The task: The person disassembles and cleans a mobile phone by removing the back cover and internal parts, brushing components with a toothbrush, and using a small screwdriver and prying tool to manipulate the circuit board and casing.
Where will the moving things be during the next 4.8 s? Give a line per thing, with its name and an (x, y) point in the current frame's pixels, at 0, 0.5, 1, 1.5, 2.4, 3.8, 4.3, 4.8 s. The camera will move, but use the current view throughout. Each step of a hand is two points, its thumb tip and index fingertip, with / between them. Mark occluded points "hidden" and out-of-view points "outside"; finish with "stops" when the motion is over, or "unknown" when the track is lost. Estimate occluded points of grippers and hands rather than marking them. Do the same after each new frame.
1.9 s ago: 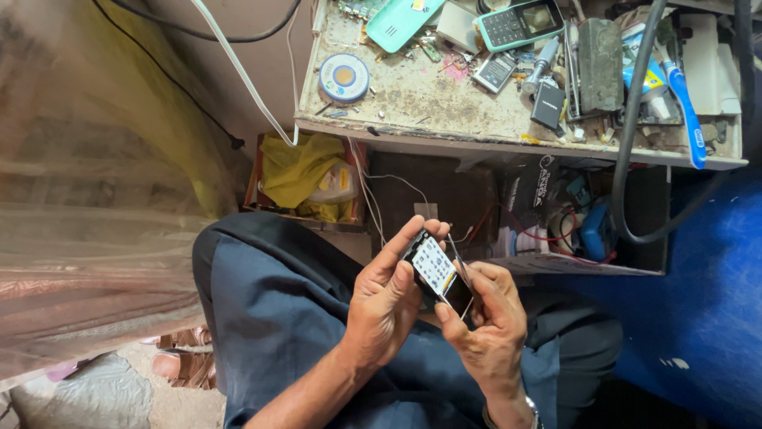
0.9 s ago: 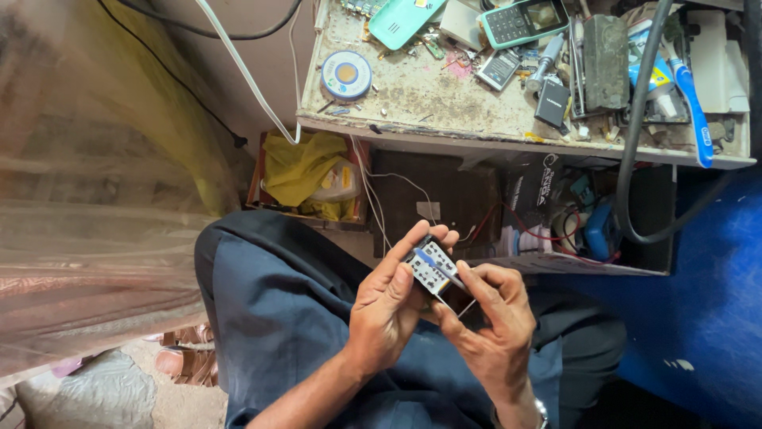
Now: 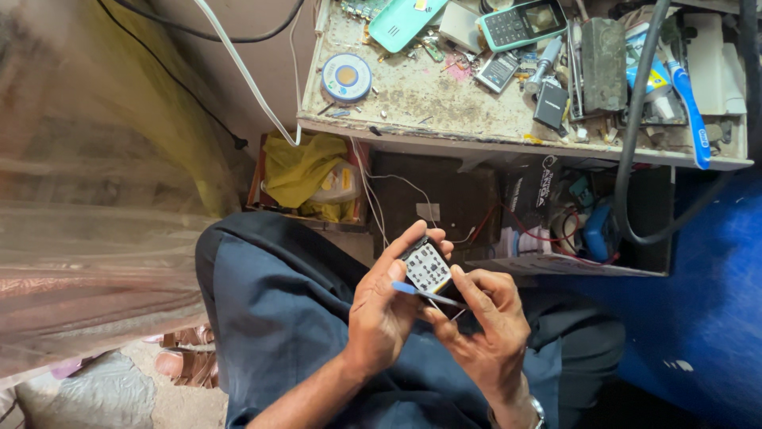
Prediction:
metal prying tool: (436, 298) (443, 296) (433, 297) (427, 300) (418, 310) (426, 304) stops
left hand: (395, 265)/(420, 225) (395, 263)/(424, 226) (401, 276)/(426, 226) (401, 273)/(422, 227) (379, 268)/(415, 226) (387, 272)/(417, 226) stops
right hand: (427, 310)/(457, 269) (429, 314)/(454, 269) (424, 310)/(440, 275) (423, 306)/(434, 275) (422, 313)/(428, 277) (424, 314)/(431, 278) (428, 315)/(437, 276) (419, 313)/(428, 272)

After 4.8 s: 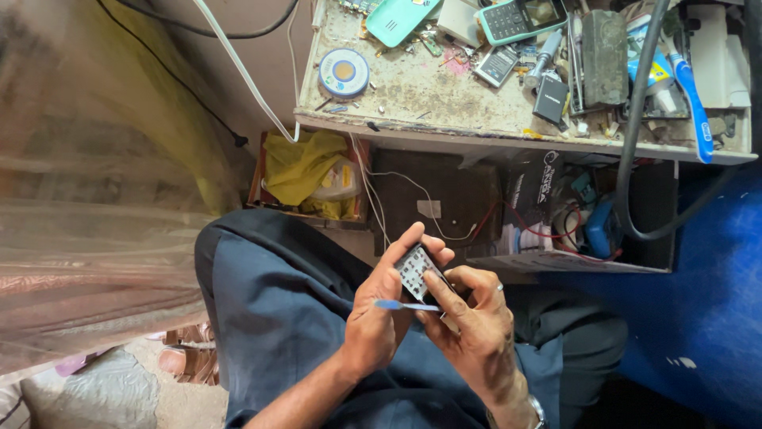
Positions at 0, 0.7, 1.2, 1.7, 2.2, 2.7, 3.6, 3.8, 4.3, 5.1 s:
black phone body with white keypad: (427, 282) (396, 252) (402, 261) (406, 270) (399, 268) (403, 261) (415, 268) (417, 269) (414, 273) (420, 267)
metal prying tool: (426, 307) (490, 275) (492, 271) (479, 263) (474, 261) (485, 248) (460, 233) (468, 230) stops
left hand: (389, 272)/(420, 227) (376, 232)/(380, 200) (370, 240)/(380, 227) (398, 263)/(397, 251) (386, 258)/(385, 247) (396, 258)/(394, 250) (421, 273)/(429, 263) (420, 275)/(427, 263) (417, 283)/(418, 262) (415, 280)/(425, 264)
right hand: (419, 311)/(428, 270) (432, 281)/(430, 281) (436, 281)/(435, 276) (443, 281)/(439, 272) (446, 285)/(437, 268) (455, 267)/(447, 262) (443, 254)/(434, 249) (452, 246)/(437, 241) (450, 252)/(444, 244) (442, 248)/(437, 249)

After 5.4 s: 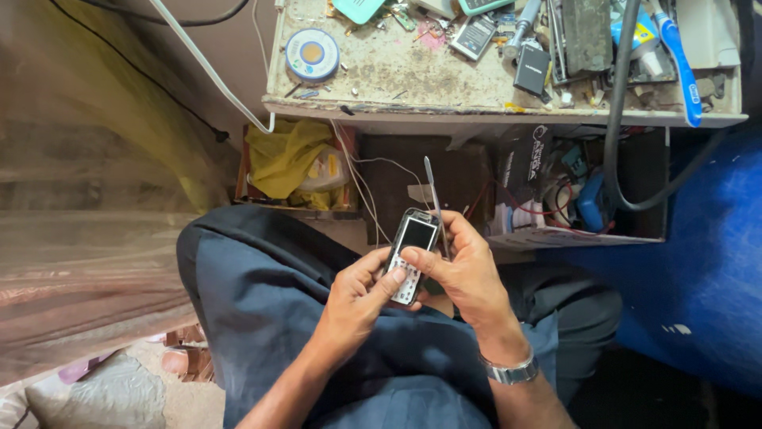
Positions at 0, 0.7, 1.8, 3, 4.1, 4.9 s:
black phone body with white keypad: (410, 256) (414, 263) (401, 258) (347, 246) (352, 227) hidden
metal prying tool: (441, 222) (441, 217) (523, 188) (441, 71) stops
teal phone front cover with keypad: (486, 2) (486, 2) (486, 2) outside (461, 172) (350, 239)
left hand: (401, 271)/(415, 254) (403, 275)/(418, 263) (390, 273)/(404, 259) (348, 264)/(350, 221) (304, 205)/(358, 178) (321, 217)/(376, 190)
right hand: (415, 251)/(421, 227) (409, 252)/(428, 220) (484, 198)/(500, 174) (482, 2)/outside (510, 202)/(512, 160) (386, 282)/(370, 268)

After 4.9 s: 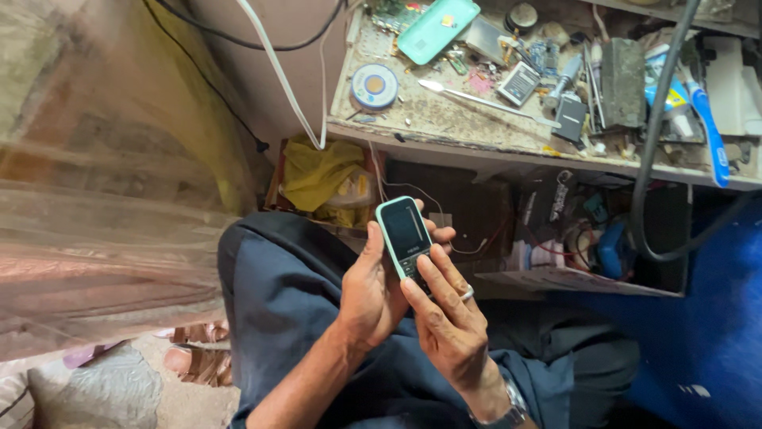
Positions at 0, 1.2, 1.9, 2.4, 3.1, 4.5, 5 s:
teal phone front cover with keypad: (408, 244) (411, 273) (457, 270) (454, 268) (460, 277) (452, 273) (452, 273)
left hand: (365, 223)/(419, 205) (396, 227)/(414, 227) (429, 279)/(435, 251) (430, 280)/(446, 261) (436, 287)/(447, 255) (441, 287)/(437, 254) (408, 267)/(420, 244)
right hand: (419, 292)/(408, 277) (423, 290)/(415, 284) (509, 270)/(463, 255) (464, 290)/(462, 261) (483, 285)/(470, 264) (485, 280)/(470, 258) (492, 290)/(471, 263)

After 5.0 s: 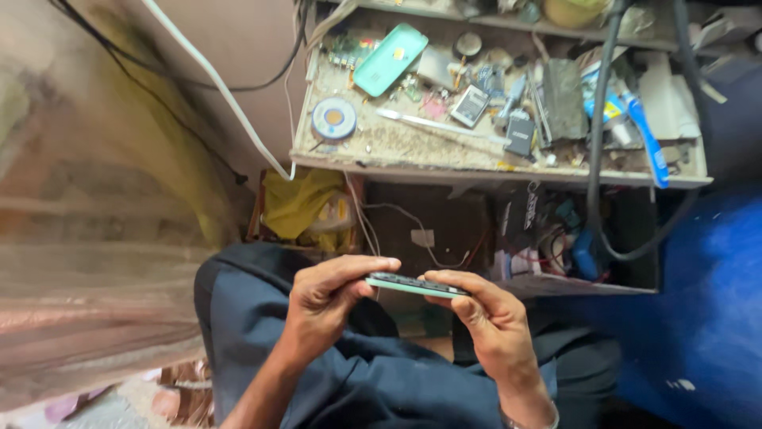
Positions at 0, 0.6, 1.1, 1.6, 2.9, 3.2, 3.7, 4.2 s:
black phone body with white keypad: (416, 280) (395, 276) (374, 273) (334, 266) (355, 249) (368, 260) (383, 277) (386, 274)
small yellow SIM card: hidden hidden hidden hidden hidden (409, 266) (424, 288) (414, 287)
left hand: (374, 286)/(384, 262) (377, 261)/(389, 222) (336, 241)/(374, 224) (316, 240)/(352, 216) (333, 226)/(371, 219) (344, 232)/(383, 221) (360, 248)/(396, 236) (361, 248)/(394, 233)
right hand: (457, 301)/(438, 276) (403, 322)/(422, 279) (411, 299)/(406, 276) (439, 258)/(432, 252) (438, 162)/(442, 157) (418, 271)/(407, 263) (430, 293)/(420, 276) (426, 286)/(422, 279)

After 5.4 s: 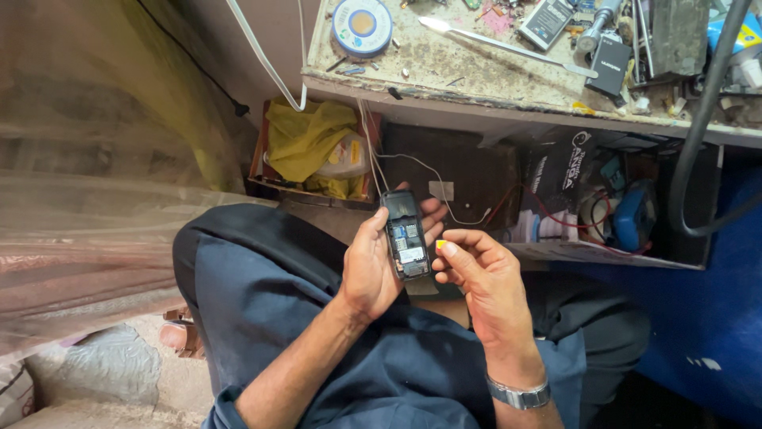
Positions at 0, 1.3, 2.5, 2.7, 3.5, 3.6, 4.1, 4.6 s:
small yellow SIM card: (441, 244) (436, 242) (417, 246) stops
right hand: (448, 247)/(444, 235) (442, 249)/(438, 241) (425, 263)/(421, 249) (428, 265)/(420, 249) (421, 259)/(421, 245) stops

